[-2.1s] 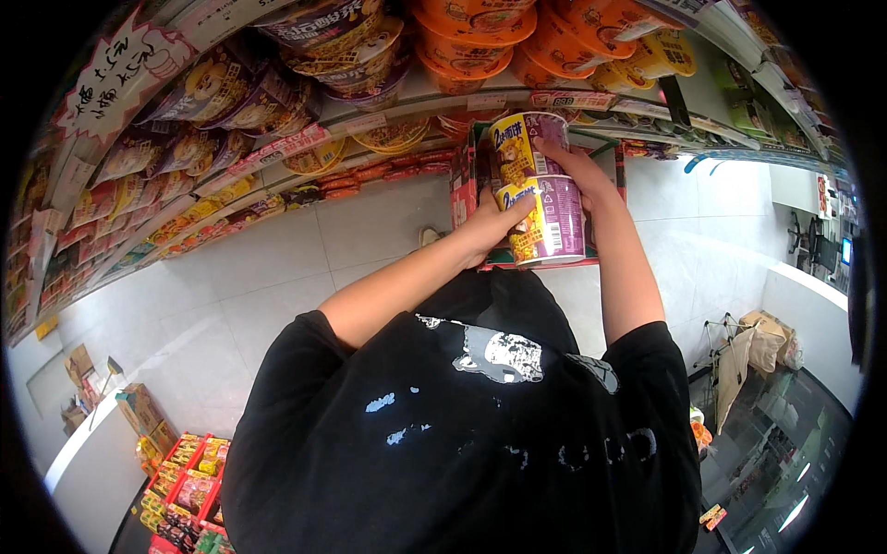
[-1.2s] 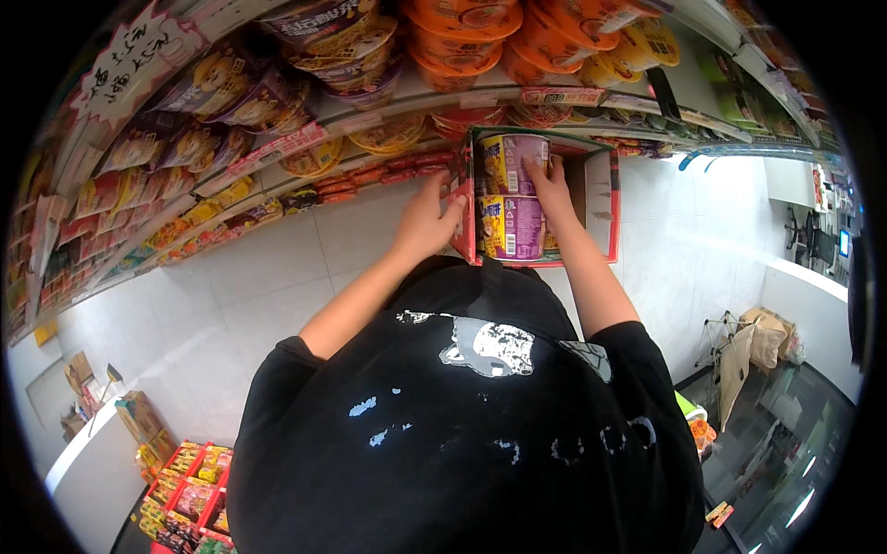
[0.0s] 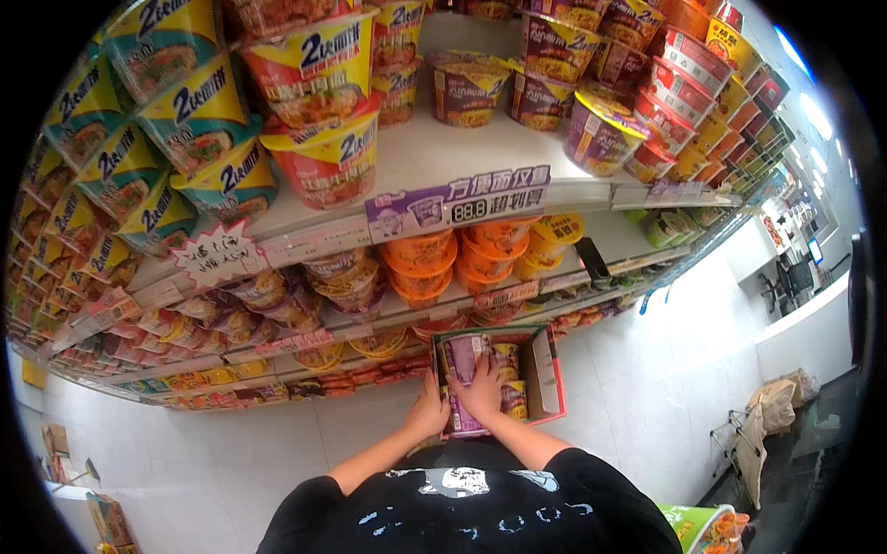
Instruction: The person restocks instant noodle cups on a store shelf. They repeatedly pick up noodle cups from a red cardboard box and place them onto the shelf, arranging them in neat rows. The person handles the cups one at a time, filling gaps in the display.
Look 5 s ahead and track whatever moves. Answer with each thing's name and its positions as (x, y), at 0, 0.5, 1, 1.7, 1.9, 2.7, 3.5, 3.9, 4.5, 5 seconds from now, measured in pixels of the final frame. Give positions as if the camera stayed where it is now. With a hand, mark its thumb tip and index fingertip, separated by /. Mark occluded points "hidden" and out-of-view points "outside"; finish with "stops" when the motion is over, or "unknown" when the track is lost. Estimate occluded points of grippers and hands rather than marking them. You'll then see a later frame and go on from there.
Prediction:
red cardboard box: (499, 378) (504, 379) (484, 380) (483, 379) (481, 378) (468, 359) (500, 370) (492, 384) (495, 377) (495, 377)
purple and yellow noodle cup: (559, 47) (559, 47) (554, 48) (551, 48) (573, 50) hidden (540, 390) (550, 331) (525, 342) (521, 350)
purple and yellow noodle cup: (568, 8) (568, 8) outside outside outside (549, 398) (571, 442) (560, 387) (529, 397) (521, 403)
left hand: (445, 400)/(426, 368) (458, 353)/(457, 335) (561, 60)/(496, 4) (564, 51)/(502, 11) (584, 57)/(512, 7) (523, 454)/(506, 393) (529, 444)/(558, 390) (531, 368)/(554, 346) (491, 398)/(507, 366) (485, 407)/(487, 372)
right hand: (449, 379)/(486, 354) (528, 392)/(530, 375) (521, 401)/(524, 398) (522, 402)/(520, 398) (524, 399)/(521, 393) (570, 432)/(555, 386) (598, 396)/(559, 394) (579, 340)/(553, 340) (532, 359)/(542, 337) (508, 370)/(521, 341)

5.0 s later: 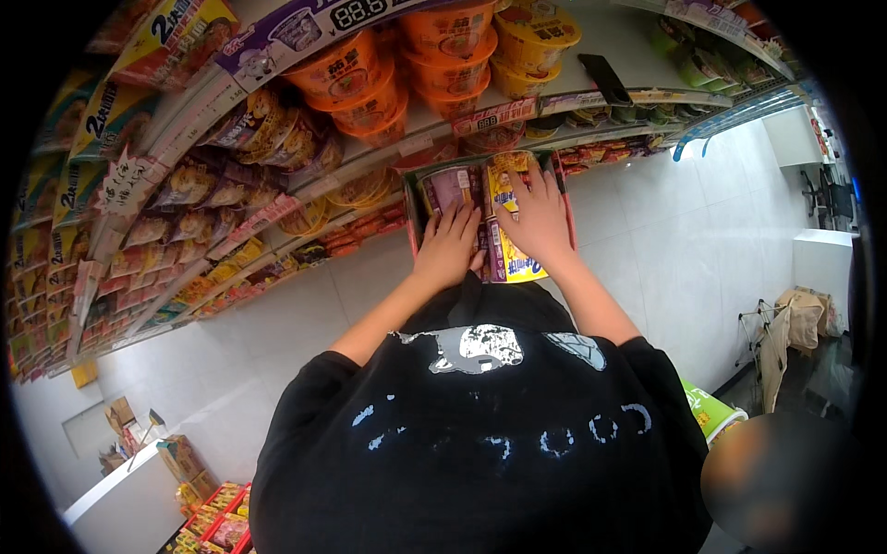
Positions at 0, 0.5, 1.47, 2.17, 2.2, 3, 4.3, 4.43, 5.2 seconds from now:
purple and yellow noodle cup: outside outside outside outside outside hidden hidden hidden (582, 146)
purple and yellow noodle cup: outside outside outside outside outside outside outside hidden (585, 231)
right hand: (500, 208)/(515, 172) (508, 212)/(517, 176) (495, 209)/(513, 167) (497, 217)/(506, 174) (496, 216)/(505, 172) (488, 223)/(496, 177) (489, 223)/(498, 180) (490, 223)/(500, 180) (623, 192)/(618, 116)

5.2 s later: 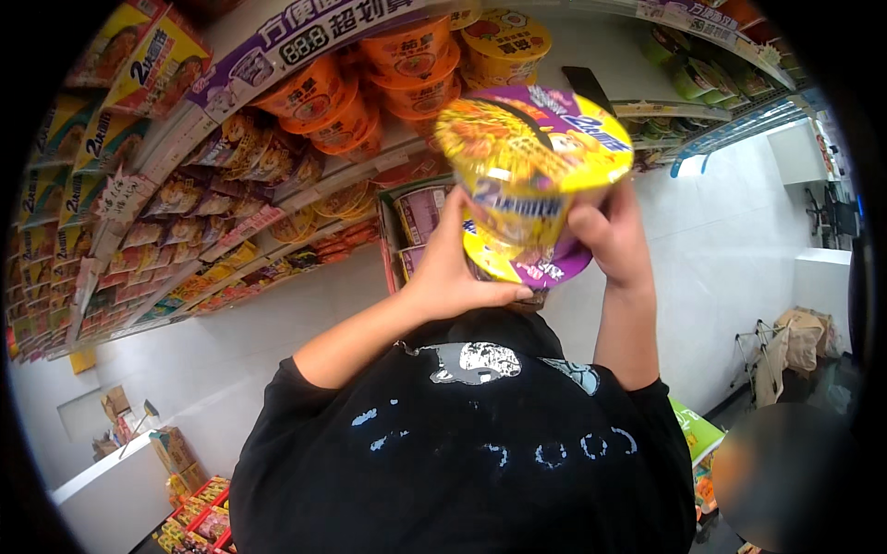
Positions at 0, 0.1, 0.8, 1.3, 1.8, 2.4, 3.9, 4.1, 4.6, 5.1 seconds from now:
red cardboard box: (437, 238) (437, 238) (437, 238) (437, 238) (437, 238) (437, 238) (437, 238) (437, 238) (437, 238) (463, 242)
purple and yellow noodle cup: (532, 163) (525, 187) (514, 177) (509, 180) (507, 181) (505, 184) (504, 181) stops
purple and yellow noodle cup: (527, 253) (520, 283) (514, 252) stops
purple and yellow noodle cup: outside outside outside outside outside outside (409, 196) (431, 199) stops
left hand: (525, 291)/(481, 183) (523, 280)/(490, 198) (511, 246)/(487, 218) (513, 252)/(479, 223) (460, 259)/(454, 239) (380, 20)/outside (386, 238)/(410, 224) (406, 247)/(418, 239) (415, 260)/(429, 216) (409, 247)/(387, 206)
right hand: (562, 213)/(574, 130) (545, 182)/(555, 147) (524, 160)/(533, 163) (522, 167)/(524, 161) (519, 176)/(530, 167) (490, 211)/(520, 161) (500, 203)/(522, 157) (502, 203)/(526, 158) (502, 200)/(529, 157) (527, 193)/(553, 162)

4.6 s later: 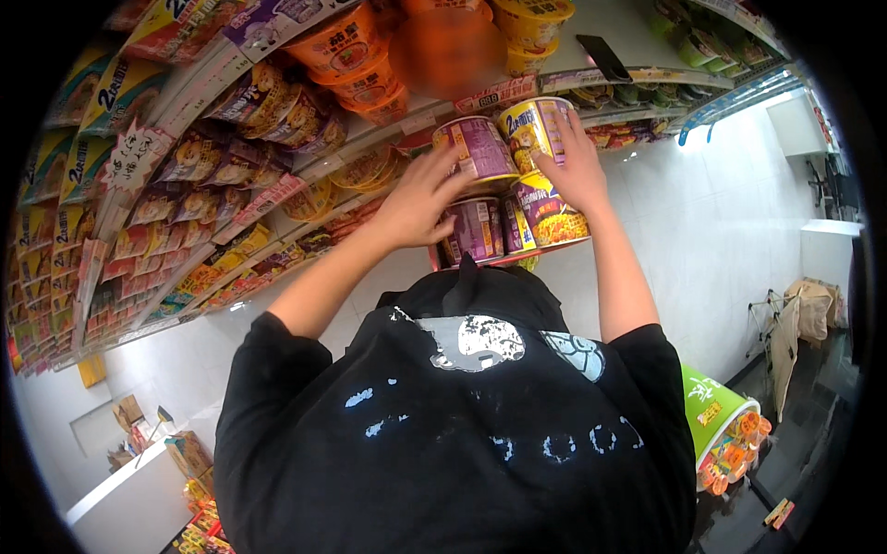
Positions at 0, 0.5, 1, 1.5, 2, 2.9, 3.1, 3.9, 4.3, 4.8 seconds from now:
red cardboard box: (499, 208) (494, 203) (501, 198) (507, 198) (505, 199) (506, 187) stops
purple and yellow noodle cup: hidden hidden hidden hidden hidden hidden hidden hidden (453, 102) (486, 241)
left hand: (453, 218)/(469, 170) (442, 208)/(417, 168) (437, 155)/(442, 134) (425, 163)/(439, 142) (426, 159)/(433, 138) unknown
right hand: (537, 155)/(560, 114) (562, 147)/(584, 118) (517, 278)/(522, 280) (491, 273)/(487, 267) (509, 273)/(509, 268) (523, 198)/(527, 159) (524, 200)/(524, 162) (530, 199)/(525, 154) (546, 196)/(538, 153) (548, 190)/(538, 148)

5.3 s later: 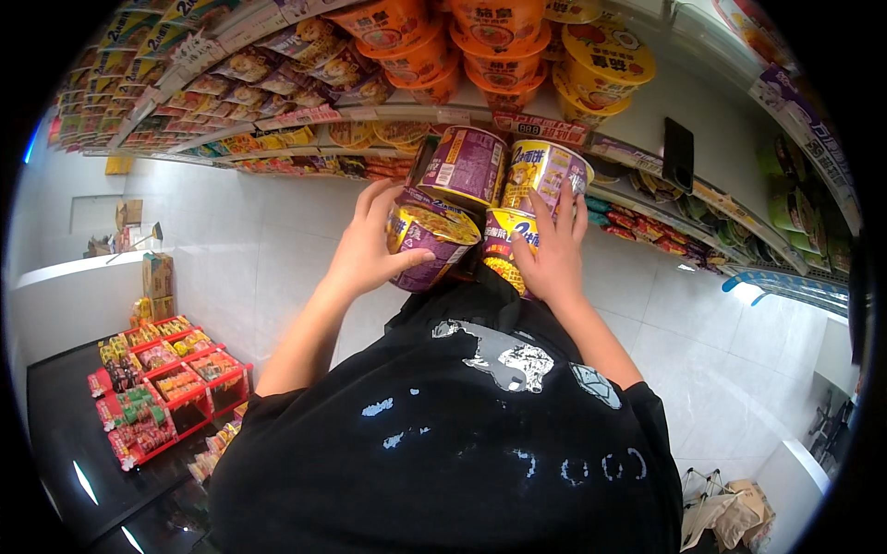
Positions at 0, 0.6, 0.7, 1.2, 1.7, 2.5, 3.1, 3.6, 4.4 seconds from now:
purple and yellow noodle cup: (546, 177) (547, 179) (548, 179) (548, 178) (548, 178) (545, 177) (543, 180) (535, 152) (535, 152)
purple and yellow noodle cup: (431, 241) (410, 245) (412, 241) (422, 231) (438, 248) (450, 241) (448, 236) (452, 214) (452, 214)
left hand: (426, 255)/(399, 190) (395, 281)/(406, 204) (392, 277)/(417, 207) (416, 256)/(396, 194) (400, 284)/(455, 258) (446, 263)/(454, 220) (445, 258)/(453, 215) (420, 203)/(414, 186) (419, 212)/(414, 195)

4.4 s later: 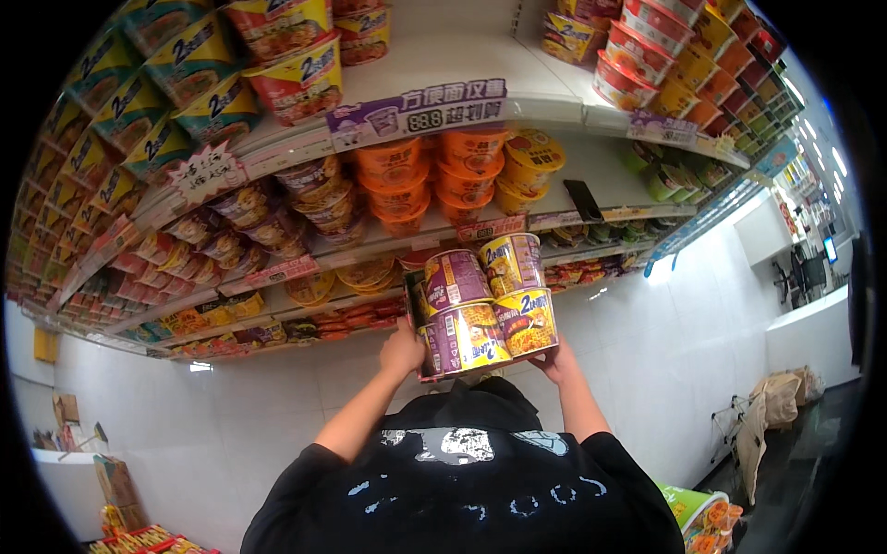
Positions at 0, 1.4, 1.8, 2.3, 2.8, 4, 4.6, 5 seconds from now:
red cardboard box: (480, 313) (471, 296) (471, 304) (478, 296) (479, 289) (510, 282) stops
purple and yellow noodle cup: (456, 280) (456, 280) (456, 280) (456, 280) (456, 280) (466, 244) (525, 238) (529, 219)
left hand: (418, 336)/(404, 325) (403, 308)/(393, 296) (402, 325)/(391, 309) (410, 303)/(398, 293) (412, 302)/(401, 297) (466, 244)/(417, 222) (503, 259)/(460, 199) (487, 215)/(454, 180)
right hand: (548, 328)/(536, 326) (536, 304)/(526, 302) (536, 296)/(525, 297) (539, 306)/(528, 304) (538, 297)/(528, 295) (514, 274)/(508, 250) (537, 253)/(521, 218) (551, 221)/(515, 205)

